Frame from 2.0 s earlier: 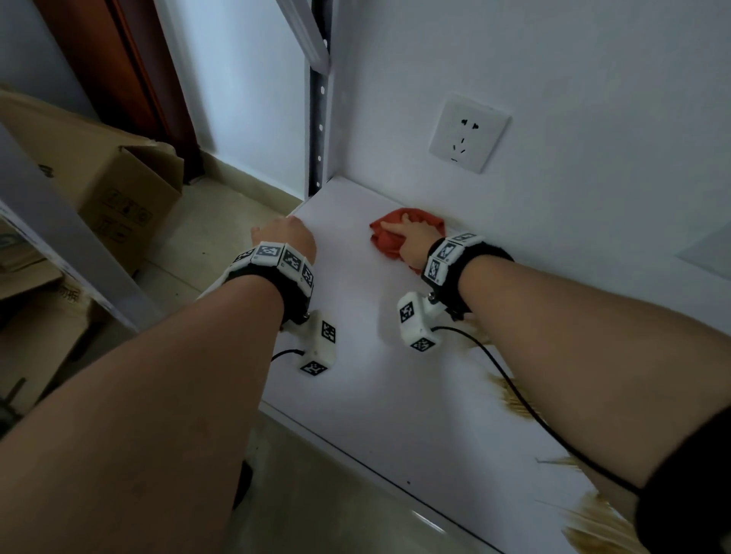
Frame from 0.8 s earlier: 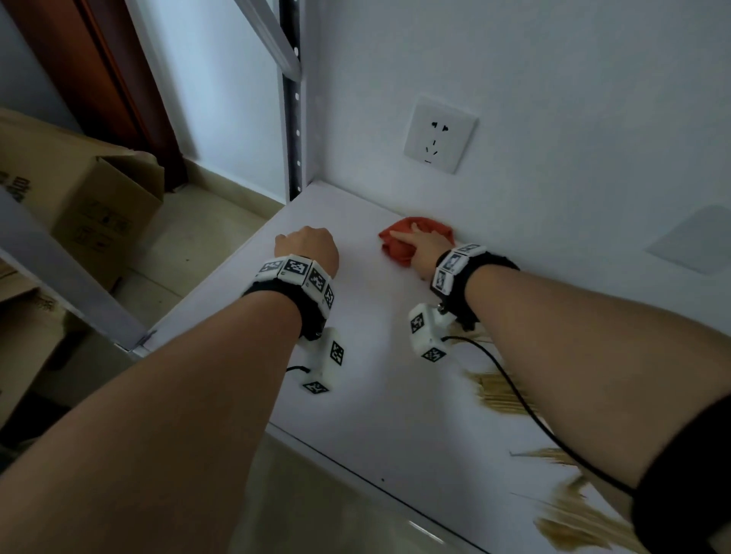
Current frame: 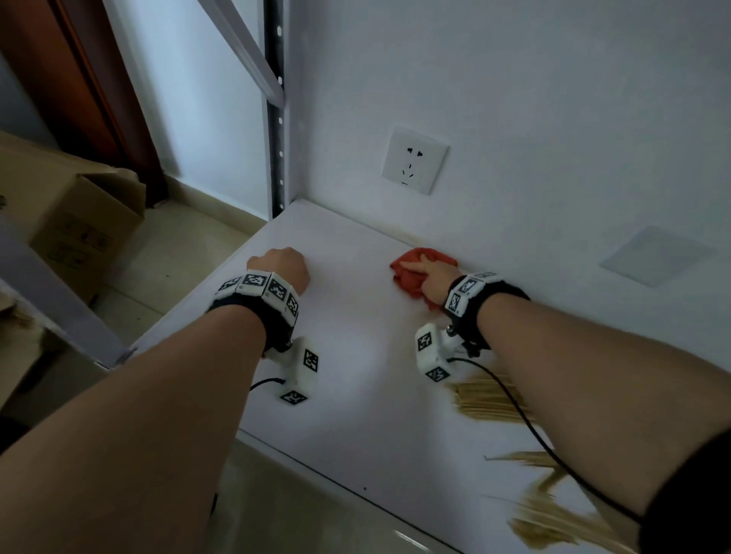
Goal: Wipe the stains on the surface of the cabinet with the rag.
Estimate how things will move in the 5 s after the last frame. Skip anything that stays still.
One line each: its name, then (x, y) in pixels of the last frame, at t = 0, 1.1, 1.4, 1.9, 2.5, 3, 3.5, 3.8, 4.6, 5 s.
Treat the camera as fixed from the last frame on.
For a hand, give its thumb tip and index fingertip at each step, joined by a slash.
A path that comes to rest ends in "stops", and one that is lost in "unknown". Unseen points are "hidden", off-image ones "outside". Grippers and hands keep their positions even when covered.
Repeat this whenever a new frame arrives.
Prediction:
red rag: (420, 271) (392, 258) (385, 272) (370, 319) (362, 384) (354, 367) (357, 335) (416, 346) (426, 327) (357, 363)
left hand: (290, 266)/(294, 268) (291, 265)/(296, 267) (288, 267)/(295, 260) (304, 295)/(315, 275) (270, 372)/(269, 374) (267, 376)/(267, 364) (272, 368)/(266, 368) (269, 369)/(264, 379) (273, 363)/(270, 380) (278, 363)/(277, 374)
right hand: (408, 277)/(410, 259) (387, 274)/(374, 252) (394, 290)/(361, 265) (380, 345)/(342, 317) (335, 418)/(332, 384) (354, 400)/(323, 346) (364, 369)/(329, 318) (409, 374)/(390, 323) (415, 354)/(394, 310) (351, 403)/(316, 366)

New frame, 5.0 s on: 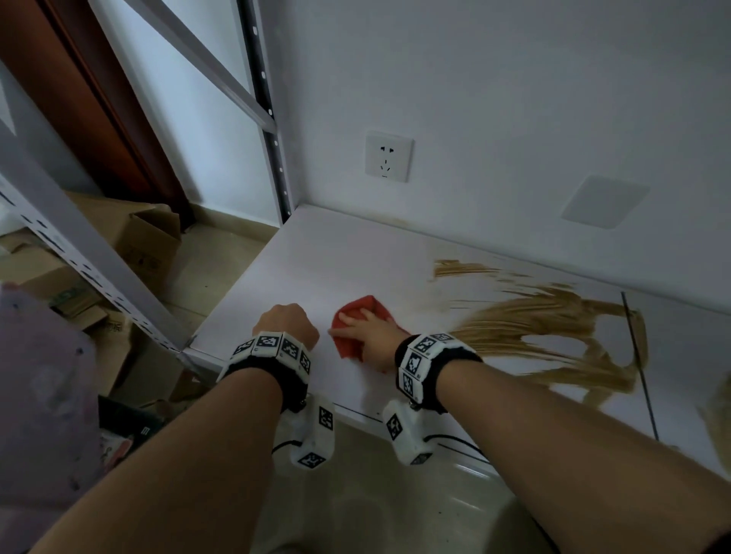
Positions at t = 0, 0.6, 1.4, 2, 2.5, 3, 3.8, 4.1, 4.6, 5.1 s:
red rag: (360, 324) (403, 303) (369, 310) (399, 352) (391, 396) (406, 396) (385, 368) (378, 339) (389, 287) (468, 267)
left hand: (299, 329)/(299, 337) (301, 325)/(302, 334) (289, 334)/(290, 346) (290, 343)/(295, 328) (293, 348)/(297, 340) (302, 381)/(306, 376) (302, 340)/(300, 350) (301, 322)/(305, 316) (317, 309)/(317, 306) (322, 311)/(324, 318)
right hand: (358, 353)/(329, 331) (395, 318)/(378, 293) (375, 323)/(353, 294) (391, 351)/(374, 335) (399, 410)/(360, 396) (403, 414)/(369, 389) (388, 389)/(362, 352) (387, 356)/(354, 337) (372, 306)/(369, 276) (459, 287)/(453, 262)

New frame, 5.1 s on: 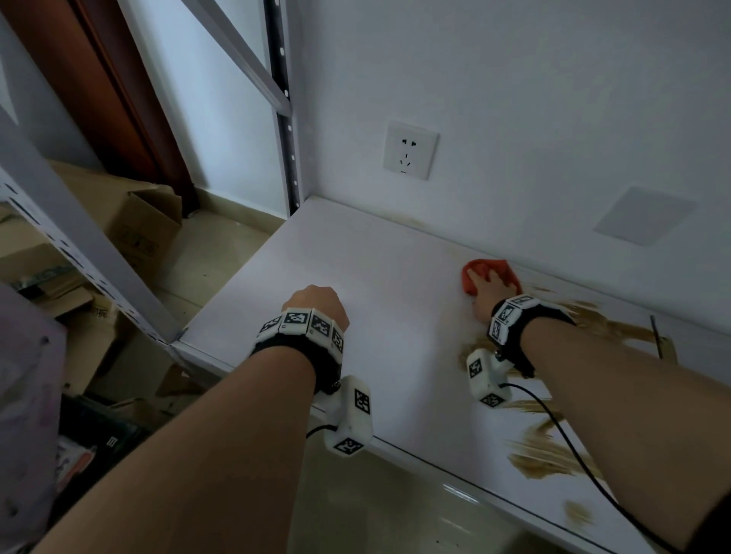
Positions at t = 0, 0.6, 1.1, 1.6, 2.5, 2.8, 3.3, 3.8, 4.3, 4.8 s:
red rag: (488, 278) (452, 264) (482, 268) (392, 276) (441, 288) (367, 332) (407, 311) (391, 372) (415, 380) (429, 404)
left hand: (326, 313)/(328, 320) (328, 312)/(329, 318) (330, 311)/(330, 310) (327, 313)/(328, 313) (328, 314)/(329, 316) (333, 319)/(335, 316) (308, 333)/(324, 304) (321, 353)/(331, 330) (421, 388)/(408, 375) (434, 433)/(433, 389)
right hand: (477, 298)/(471, 271) (452, 284)/(440, 260) (481, 277)/(470, 257) (398, 294)/(379, 272) (437, 302)/(423, 278) (357, 356)/(331, 342) (399, 337)/(384, 307) (393, 415)/(361, 382) (560, 458)/(513, 414) (614, 458)/(564, 421)

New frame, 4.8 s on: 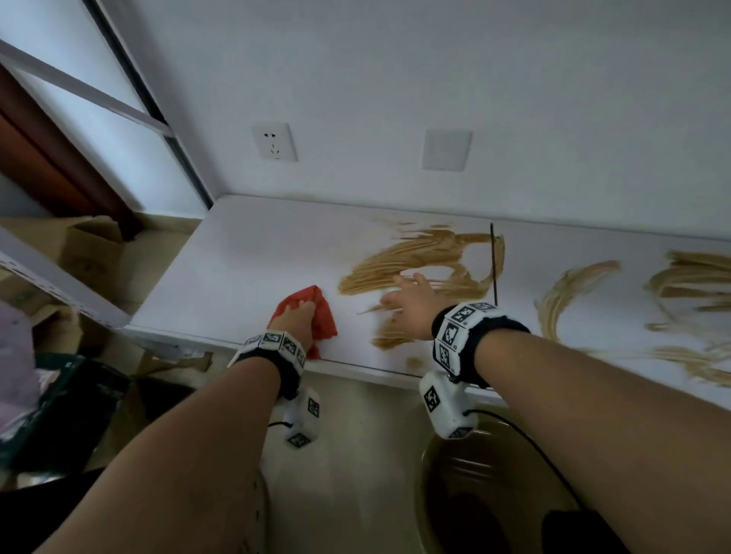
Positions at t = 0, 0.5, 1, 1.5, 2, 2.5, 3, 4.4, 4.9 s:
red rag: (306, 318) (347, 327) (302, 321) (364, 346) (377, 332) (338, 343) (428, 358) (404, 323) (391, 335)
left hand: (310, 334)/(311, 307) (354, 333)/(364, 308) (301, 336)/(312, 301) (367, 358)/(388, 344) (378, 340)/(401, 318) (333, 351)/(365, 349) (427, 374)/(460, 376) (400, 333)/(417, 311) (404, 356)/(393, 331)
right hand: (401, 311)/(380, 300) (428, 331)/(404, 317) (424, 333)/(399, 320) (437, 338)/(408, 329) (467, 344)/(436, 324) (472, 347)/(439, 320) (471, 353)/(448, 323) (499, 344)/(476, 323) (481, 343)/(459, 325)

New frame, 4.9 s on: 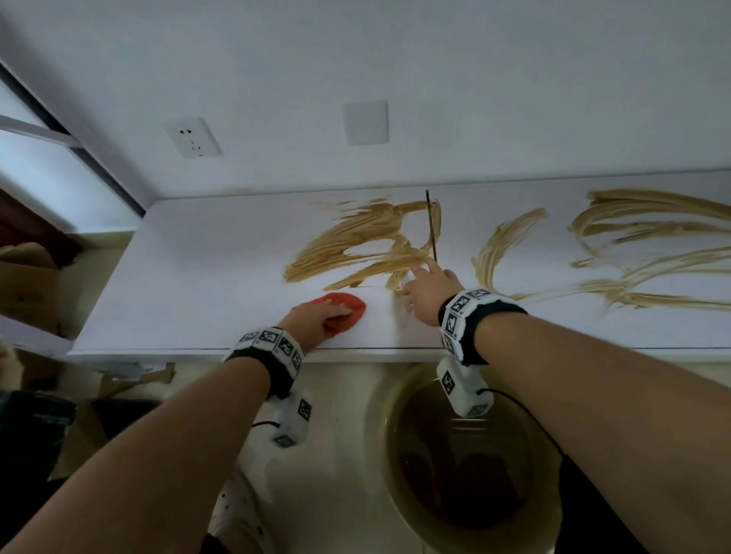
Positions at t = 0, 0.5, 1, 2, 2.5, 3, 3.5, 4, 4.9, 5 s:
red rag: (337, 313) (313, 326) (323, 319) (379, 319) (394, 291) (408, 302) (333, 325) (363, 292) (332, 318) (328, 305)
left hand: (351, 330)/(340, 309) (266, 302)/(276, 287) (254, 334)/(266, 310) (280, 324)/(283, 321) (285, 325)/(293, 312) (282, 326)/(292, 308) (276, 327)/(295, 305) (274, 324)/(290, 303) (244, 304)/(265, 281) (245, 286)/(263, 256)
right hand: (421, 306)/(401, 292) (340, 308)/(341, 293) (314, 338)/(308, 301) (388, 340)/(363, 307) (392, 308)/(370, 279) (410, 317)/(385, 293) (341, 344)/(308, 329) (372, 307)/(337, 284) (345, 307)/(304, 290) (341, 301)/(306, 268)

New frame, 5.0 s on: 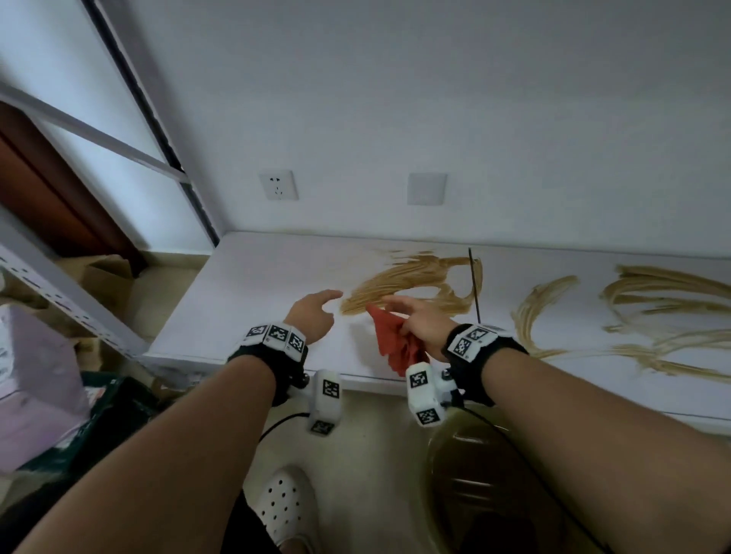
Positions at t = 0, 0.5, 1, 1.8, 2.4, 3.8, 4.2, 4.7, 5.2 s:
red rag: (396, 338) (394, 310) (382, 309) (374, 337) (408, 311) (373, 334) (411, 330) (388, 340) (371, 355)
left hand: (328, 315)/(342, 291) (360, 286)/(365, 287) (345, 293)/(356, 280) (353, 291)/(381, 280) (380, 269)/(386, 288) (282, 288)/(291, 285) (299, 325)/(310, 322) (314, 347)/(325, 341) (305, 337)/(319, 332)
right hand: (408, 336)/(379, 306) (406, 253)/(370, 296) (421, 285)/(410, 284) (382, 314)/(377, 302) (414, 281)/(409, 285) (353, 299)/(367, 301) (397, 318)/(407, 302) (376, 351)/(364, 326) (368, 368)/(344, 348)

